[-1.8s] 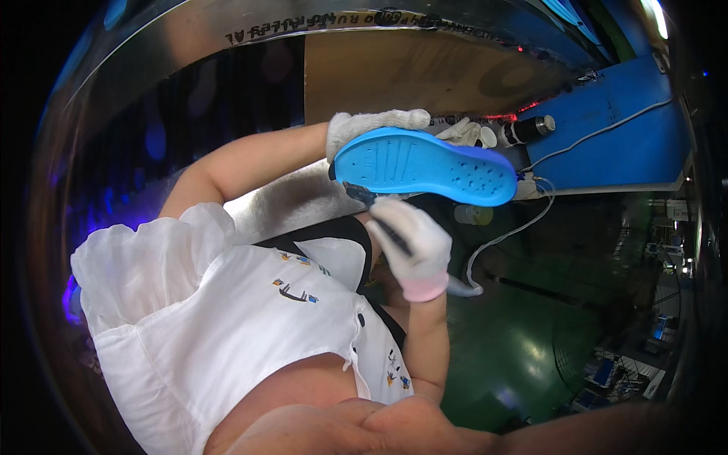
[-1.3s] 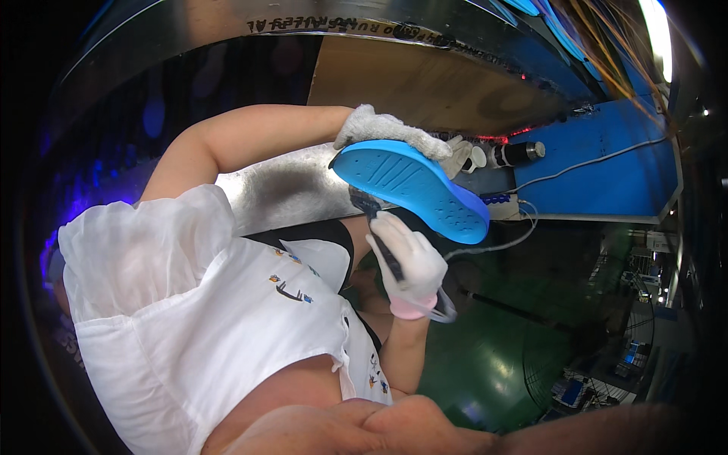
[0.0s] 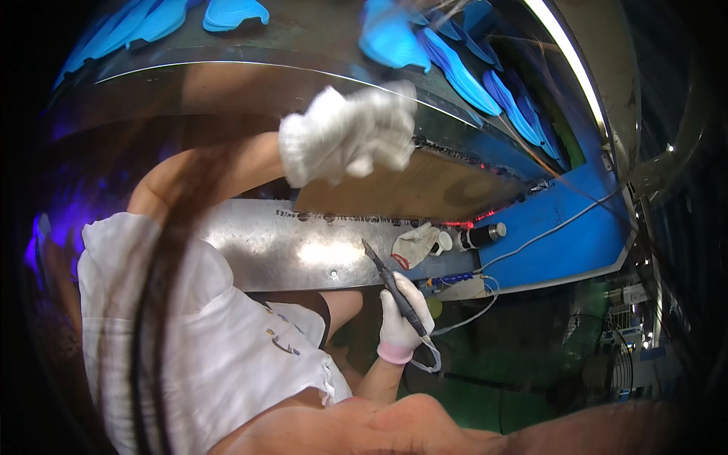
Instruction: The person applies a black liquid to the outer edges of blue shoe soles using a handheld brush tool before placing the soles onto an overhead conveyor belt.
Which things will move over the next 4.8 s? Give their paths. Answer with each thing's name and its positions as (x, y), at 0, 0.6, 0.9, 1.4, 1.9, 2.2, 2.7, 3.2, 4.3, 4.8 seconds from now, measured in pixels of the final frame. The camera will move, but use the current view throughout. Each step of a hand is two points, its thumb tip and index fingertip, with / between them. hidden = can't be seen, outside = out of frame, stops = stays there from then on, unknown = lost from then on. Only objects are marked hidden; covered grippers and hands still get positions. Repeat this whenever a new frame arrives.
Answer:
black brush with feed tube: (395, 290) (418, 299) (423, 311) (374, 263) (361, 274) (347, 273) (353, 287) (369, 286) (391, 307) (396, 313)
blue shoe sole: (234, 14) (260, 36) (359, 226) (347, 251) (374, 248) (381, 242) (381, 237) (387, 267) (391, 247) (384, 223)
left hand: (402, 103)/(412, 125) (271, 93)/(279, 65) (320, 300)/(329, 281) (323, 227)/(349, 261) (336, 221)/(378, 247) (343, 213)/(387, 236) (346, 200)/(384, 231) (396, 212)/(394, 251) (406, 179)/(405, 228) (383, 146)/(399, 208)
right hand: (388, 293)/(402, 285) (412, 299)/(419, 291) (418, 310)/(425, 304) (364, 259)/(369, 265) (364, 266)/(372, 261) (355, 270)/(365, 261) (347, 279)/(358, 275) (351, 290)/(359, 279) (383, 304)/(391, 291) (385, 305)/(398, 295)

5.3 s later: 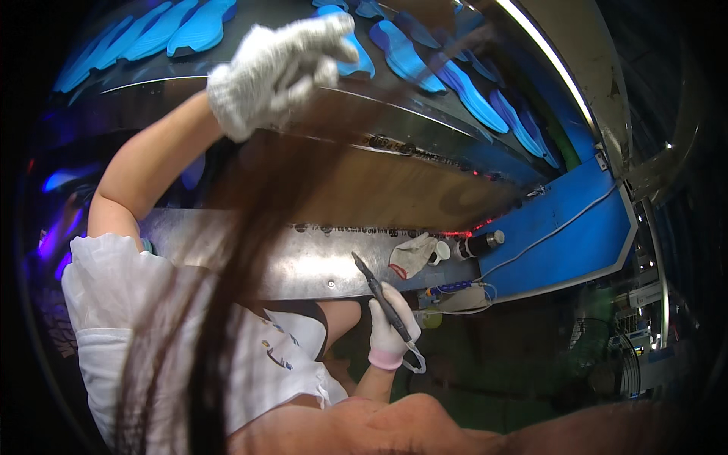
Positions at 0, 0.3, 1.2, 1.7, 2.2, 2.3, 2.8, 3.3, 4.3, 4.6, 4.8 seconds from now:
black brush with feed tube: (381, 298) (371, 287) (363, 258) (365, 259) (403, 300) (404, 303) (387, 288) (353, 294) (371, 287) (349, 286) (360, 291)
blue shoe sole: hidden hidden (365, 8) outside (315, 34) (305, 80) (336, 258) (344, 259) (383, 242) (381, 268) (378, 270)
left hand: (330, 11)/(339, 48) (356, 3)/outside (365, 24)/(360, 18) (309, 10)/(295, 8) (293, 43)/(293, 25) (273, 148)/(275, 130) (312, 283)/(310, 270) (324, 241)/(349, 266) (353, 207)/(378, 245) (354, 235)/(370, 243) (347, 248)/(383, 235)
right hand: (368, 300)/(381, 289) (360, 291)/(372, 279) (350, 255)/(361, 246) (355, 262)/(366, 252) (396, 295)/(400, 288) (401, 300)/(406, 294) (387, 284)/(389, 282) (342, 285)/(351, 283) (354, 285)/(362, 278) (338, 292)/(344, 280) (344, 294)/(352, 282)

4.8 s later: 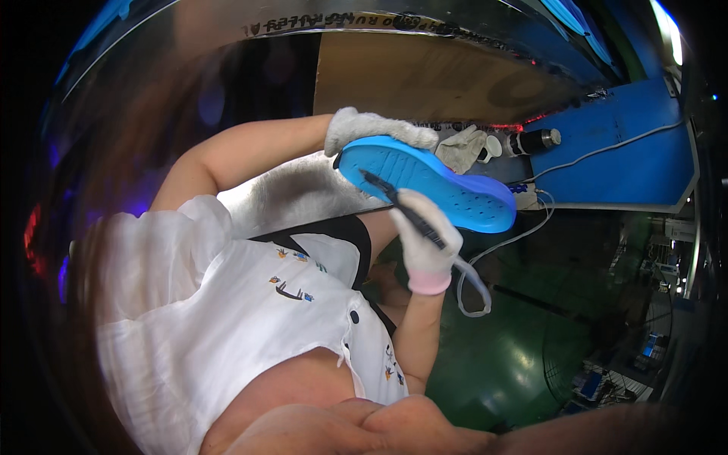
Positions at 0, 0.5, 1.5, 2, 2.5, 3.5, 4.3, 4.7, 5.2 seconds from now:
black brush with feed tube: (406, 212) (418, 233) (456, 231) (495, 246) (465, 223) (458, 208) (450, 204) (458, 216) (416, 175)
blue shoe sole: (427, 182) (424, 170) (434, 147) (427, 77) hidden hidden hidden hidden hidden
blue shoe sole: hidden hidden hidden hidden hidden hidden hidden (327, 23) (373, 165)
left hand: (387, 158)/(430, 138) (421, 139)/(447, 131) (410, 108)/(427, 142) (363, 13)/(447, 60) (534, 8)/outside outside unknown
right hand: (387, 216)/(395, 202) (409, 227)/(411, 211) (444, 217)/(451, 204) (491, 257)/(499, 243) (464, 231)/(476, 219) (449, 213)/(461, 201) (450, 209)/(453, 196) (458, 215)/(462, 206) (408, 170)/(410, 174)

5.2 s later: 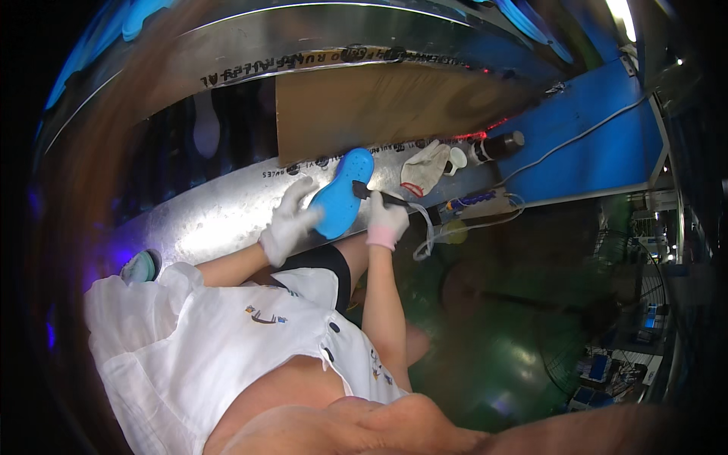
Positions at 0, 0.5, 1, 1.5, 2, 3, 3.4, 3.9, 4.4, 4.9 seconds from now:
black brush with feed tube: (383, 197) (379, 219) (335, 243) (343, 253) (352, 254) (383, 257) (429, 260) (423, 245) (440, 250) (392, 212)
blue shoe sole: (341, 193) (353, 194) (364, 173) (376, 167) (386, 203) (367, 164) outside hidden hidden hidden
blue shoe sole: hidden hidden hidden hidden hidden hidden hidden outside (336, 197) (340, 190)
left hand: (315, 214)/(321, 200) (327, 175)/(367, 188) (324, 158)/(376, 177) (340, 134)/(386, 169) (372, 173)/(392, 177) (340, 165)/(365, 144) outside (205, 14)/(205, 3) (324, 254)/(321, 244) (308, 170)/(348, 189)
right hand: (375, 194)/(378, 197) (361, 222)/(370, 216) (337, 238)/(343, 225) (343, 246)/(351, 233) (351, 249)/(351, 237) (379, 254)/(381, 238) (404, 259)/(423, 247) (414, 249)/(424, 234) (434, 248)/(437, 239) (387, 208)/(389, 206)

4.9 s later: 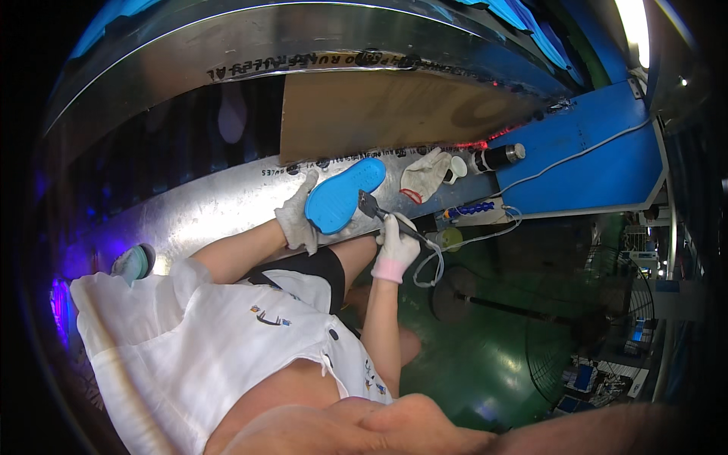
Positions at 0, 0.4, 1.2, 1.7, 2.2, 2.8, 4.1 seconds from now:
black brush with feed tube: (394, 220) (388, 220) (368, 240) (348, 258) (350, 262) (384, 263) (423, 259)
blue shoe sole: (345, 195) (363, 202) (370, 194) (376, 185) (385, 218) (379, 195) outside
left hand: (312, 169)/(351, 193) (327, 178)/(366, 194) (329, 176)/(370, 182) (334, 148)/(383, 176) (370, 186)/(398, 178) (359, 198)/(412, 146) (434, 59)/(439, 66)
right hand: (389, 216)/(391, 214) (360, 221)/(370, 215) (354, 235)/(363, 227) (339, 252)/(350, 244) (351, 257)/(352, 244) (375, 258)/(376, 244) (414, 263)/(429, 249)

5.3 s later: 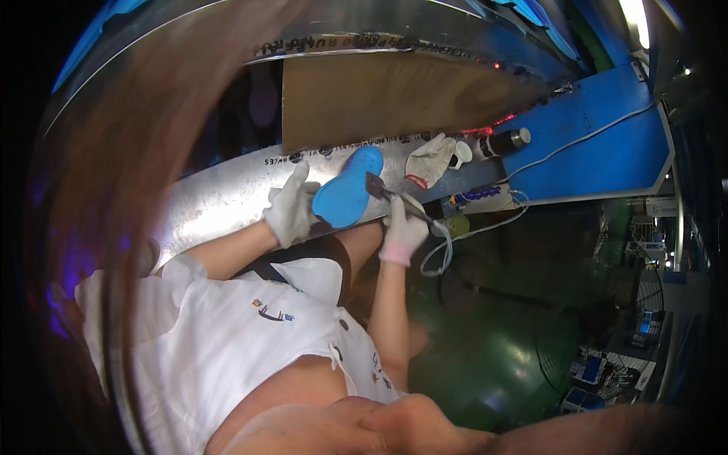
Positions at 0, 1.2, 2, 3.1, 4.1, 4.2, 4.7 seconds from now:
black brush with feed tube: (399, 201) (362, 240) (370, 245) (442, 247) (433, 235) (418, 227) (397, 206)
blue shoe sole: (347, 187) (389, 170) (401, 199) (409, 158) outside stops
left hand: (307, 168)/(332, 184) (347, 146)/(391, 163) (381, 177)/(404, 169) (388, 142)/(405, 131) unknown
right hand: (394, 200)/(398, 198) (362, 231)/(374, 223) (365, 243)/(369, 229) (423, 244)/(432, 233) (422, 243)/(437, 227) (410, 237)/(423, 221) (387, 208)/(395, 197)

